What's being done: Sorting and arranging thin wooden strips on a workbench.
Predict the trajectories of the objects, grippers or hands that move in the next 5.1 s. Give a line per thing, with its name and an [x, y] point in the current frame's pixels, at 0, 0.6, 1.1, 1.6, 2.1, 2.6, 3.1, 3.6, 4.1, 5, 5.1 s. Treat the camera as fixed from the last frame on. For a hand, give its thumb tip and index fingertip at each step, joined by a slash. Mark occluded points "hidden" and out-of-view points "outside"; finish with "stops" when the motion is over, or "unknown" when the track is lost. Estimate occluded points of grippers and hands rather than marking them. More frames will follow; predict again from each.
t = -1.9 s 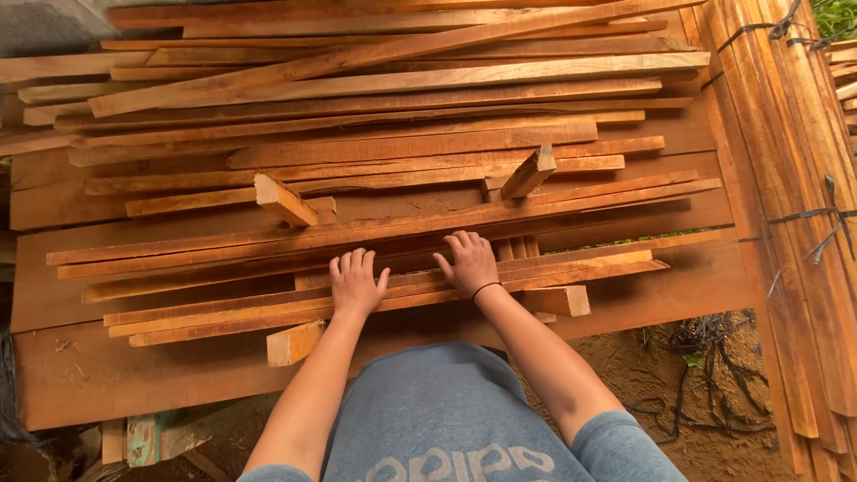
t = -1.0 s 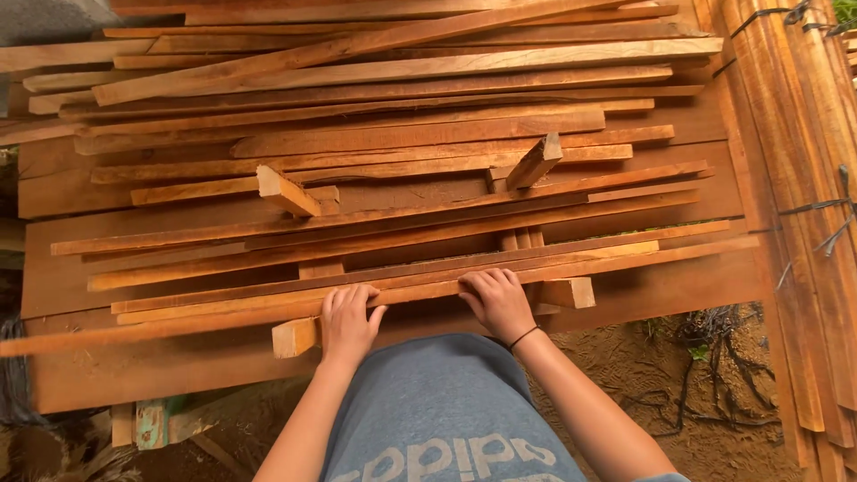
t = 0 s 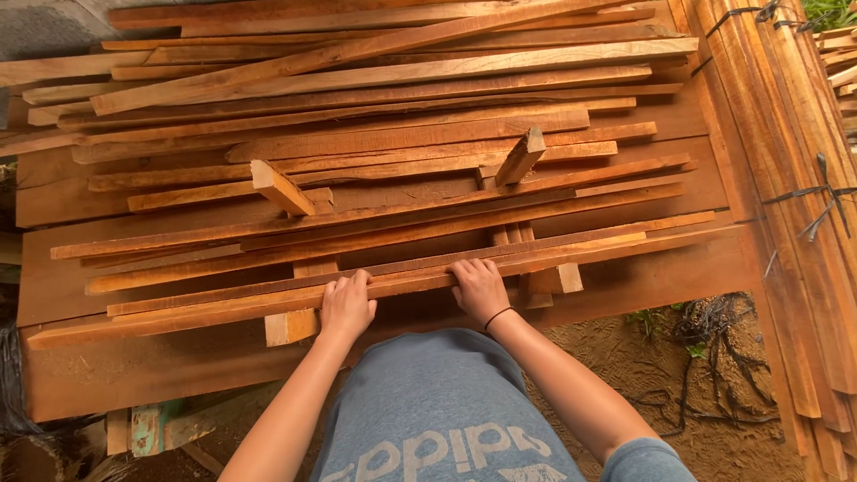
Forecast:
orange wooden strip: [387, 236] [387, 236] [387, 236] [387, 236] [387, 236] [387, 236] [387, 236] [387, 236] [387, 236] [381, 250] [380, 255]
left hand: [370, 303]/[367, 284] [373, 302]/[374, 284] [380, 264]/[375, 271] [379, 260]/[360, 239] [380, 259]/[358, 236] [381, 258]/[357, 231] [380, 241]/[358, 209] [377, 231]/[368, 221] [371, 238]/[372, 217] [383, 252]/[372, 247] [376, 252]/[372, 251]
right hand: [457, 286]/[451, 270] [452, 287]/[444, 273] [442, 257]/[446, 255] [441, 246]/[450, 223] [439, 249]/[449, 218] [434, 253]/[446, 220] [432, 233]/[440, 193] [425, 226]/[437, 212] [435, 215]/[431, 203] [432, 247]/[442, 232] [435, 246]/[443, 238]

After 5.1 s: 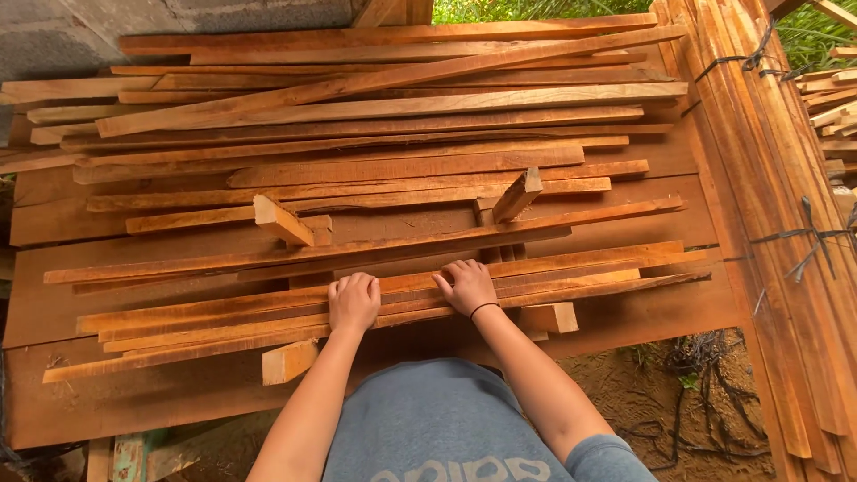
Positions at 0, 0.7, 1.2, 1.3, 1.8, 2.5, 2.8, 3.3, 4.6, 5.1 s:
short pale wooden strip: [406, 253] [406, 253] [406, 253] [406, 253] [406, 253] [406, 253] [410, 266] [411, 276] [415, 305] [416, 306]
left hand: [378, 282]/[373, 280] [378, 278]/[371, 283] [382, 283]/[371, 275] [382, 284]/[368, 279] [385, 285]/[373, 279] [380, 282]/[367, 261] [385, 283]/[365, 266] [380, 287]/[365, 282] [390, 317]/[385, 301] [392, 315]/[381, 299]
right hand: [436, 277]/[444, 268] [438, 274]/[447, 273] [438, 278]/[450, 268] [438, 278]/[451, 267] [441, 279]/[448, 270] [439, 275]/[448, 249] [435, 277]/[448, 248] [433, 280]/[453, 262] [436, 312]/[439, 294] [433, 315]/[435, 293]

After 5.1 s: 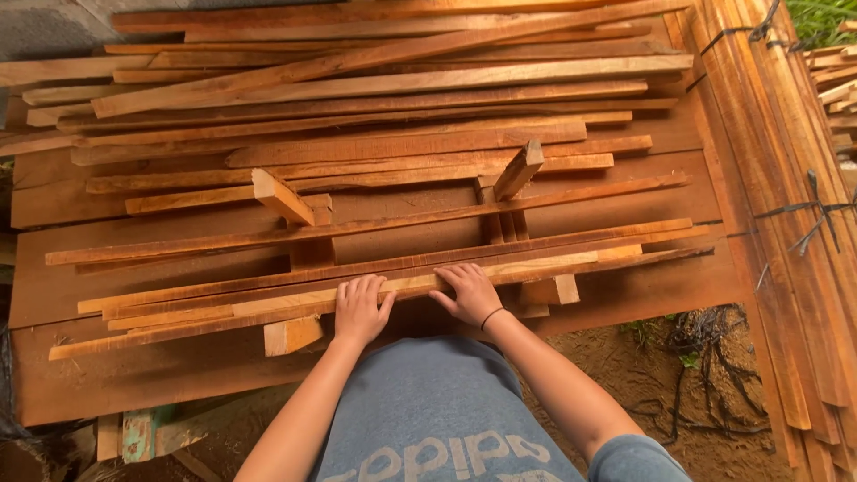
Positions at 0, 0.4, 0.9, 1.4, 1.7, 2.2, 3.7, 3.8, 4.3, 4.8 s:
reddish-orange wooden strip: hidden hidden [379, 227] [397, 225] [404, 233] [405, 265] [395, 276] stops
long brown wooden strip with dark middle: [370, 225] [370, 225] [377, 240] [388, 238] [388, 238] [388, 238] [378, 241] [381, 256] [378, 259] [378, 265]
left hand: [393, 295]/[382, 279] [379, 262]/[367, 247] [384, 268]/[362, 242] [390, 271]/[366, 243] [391, 275]/[364, 241] [391, 269]/[377, 256] [392, 254]/[362, 231] [389, 253]/[365, 243] [372, 254]/[363, 261] [374, 269]/[369, 258]
right hand: [434, 294]/[436, 272] [439, 248]/[449, 222] [436, 253]/[447, 226] [417, 231]/[432, 213] [418, 242]/[430, 219] [426, 257]/[433, 253] [434, 242]/[447, 220] [435, 241]/[450, 238] [442, 244]/[456, 246] [438, 257]/[446, 244]

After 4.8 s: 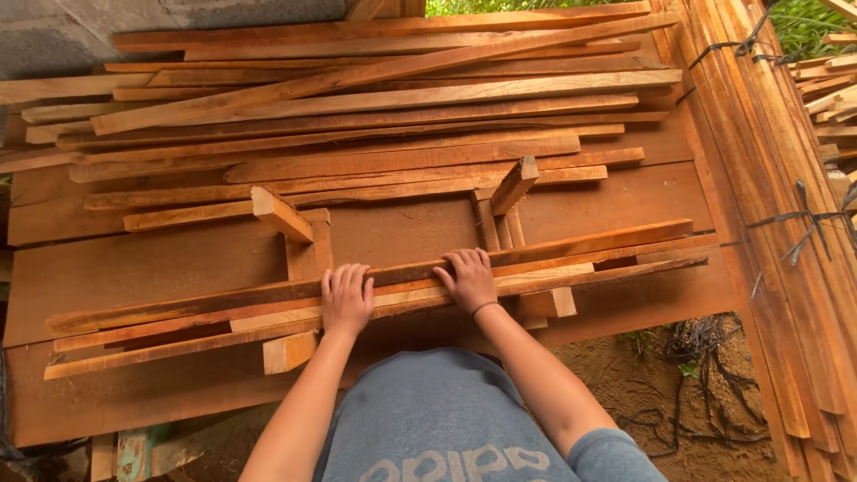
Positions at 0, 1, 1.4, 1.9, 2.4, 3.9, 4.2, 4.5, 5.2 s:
long thin wooden strip with dark tip: [383, 311] [386, 306] [384, 307] [367, 315] [359, 284] [396, 249] [398, 261] [394, 259] [378, 273]
short pale wooden strip: [415, 295] [416, 289] [413, 292] [408, 299] [401, 272] [405, 248] stops
reddish-orange wooden strip: [390, 288] [390, 281] [389, 283] [376, 295] [367, 269] [388, 240] stops
long brown wooden strip with dark middle: [375, 277] [383, 272] [378, 276] [362, 285] [356, 255] [377, 230] stops
left hand: [371, 280]/[365, 269] [378, 270]/[368, 270] [369, 296]/[361, 286] [344, 324]/[359, 308] [341, 301]/[356, 287] [384, 274]/[381, 269] [376, 275]/[370, 258] [375, 273]/[369, 257] [370, 285]/[364, 273]
right hand: [435, 268]/[443, 255] [449, 304]/[442, 258] [451, 310]/[444, 264] [457, 312]/[438, 265] [446, 282]/[431, 235] [430, 267]/[446, 226] [447, 271]/[445, 242] [445, 266]/[444, 242] [444, 274]/[443, 259]

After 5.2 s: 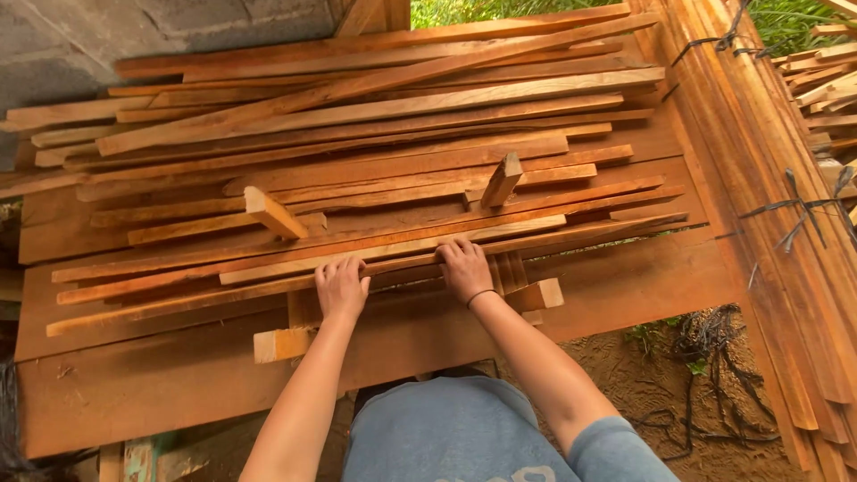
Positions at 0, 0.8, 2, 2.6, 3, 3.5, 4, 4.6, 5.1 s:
long thin wooden strip with dark tip: [375, 268] [376, 300] [386, 302] [385, 298] [385, 302] [380, 299] stops
wooden strip with pointed end: hidden [382, 257] [382, 257] [382, 257] [382, 257] [382, 257] [379, 277] [381, 284] [384, 286]
left hand: [367, 280]/[362, 268] [386, 289]/[374, 297] [390, 297]/[375, 304] [385, 313]/[373, 298] [384, 314]/[381, 300] [383, 290]/[367, 265] [373, 286]/[358, 272] [377, 278]/[367, 282] [387, 287]/[367, 287]
right hand: [440, 266]/[438, 252] [442, 283]/[454, 277] [439, 289]/[454, 292] [446, 305]/[453, 280] [449, 306]/[449, 288] [437, 285]/[449, 253] [441, 274]/[457, 255] [438, 271]/[453, 272] [439, 278]/[452, 273]

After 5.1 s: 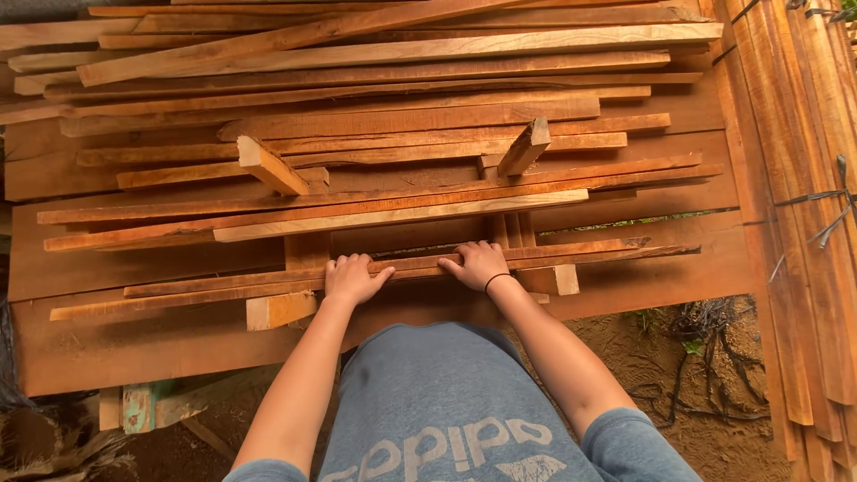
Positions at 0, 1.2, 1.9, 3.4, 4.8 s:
short pale wooden strip: [402, 214] [402, 214] [401, 232] [412, 279] [411, 278]
left hand: [389, 268]/[368, 266] [385, 290]/[370, 266] [359, 240]/[355, 231] [376, 295]/[371, 271] [380, 295]/[378, 274]
right hand: [443, 261]/[456, 255] [448, 284]/[454, 257] [450, 233]/[450, 217] [463, 289]/[460, 262] [460, 287]/[456, 268]

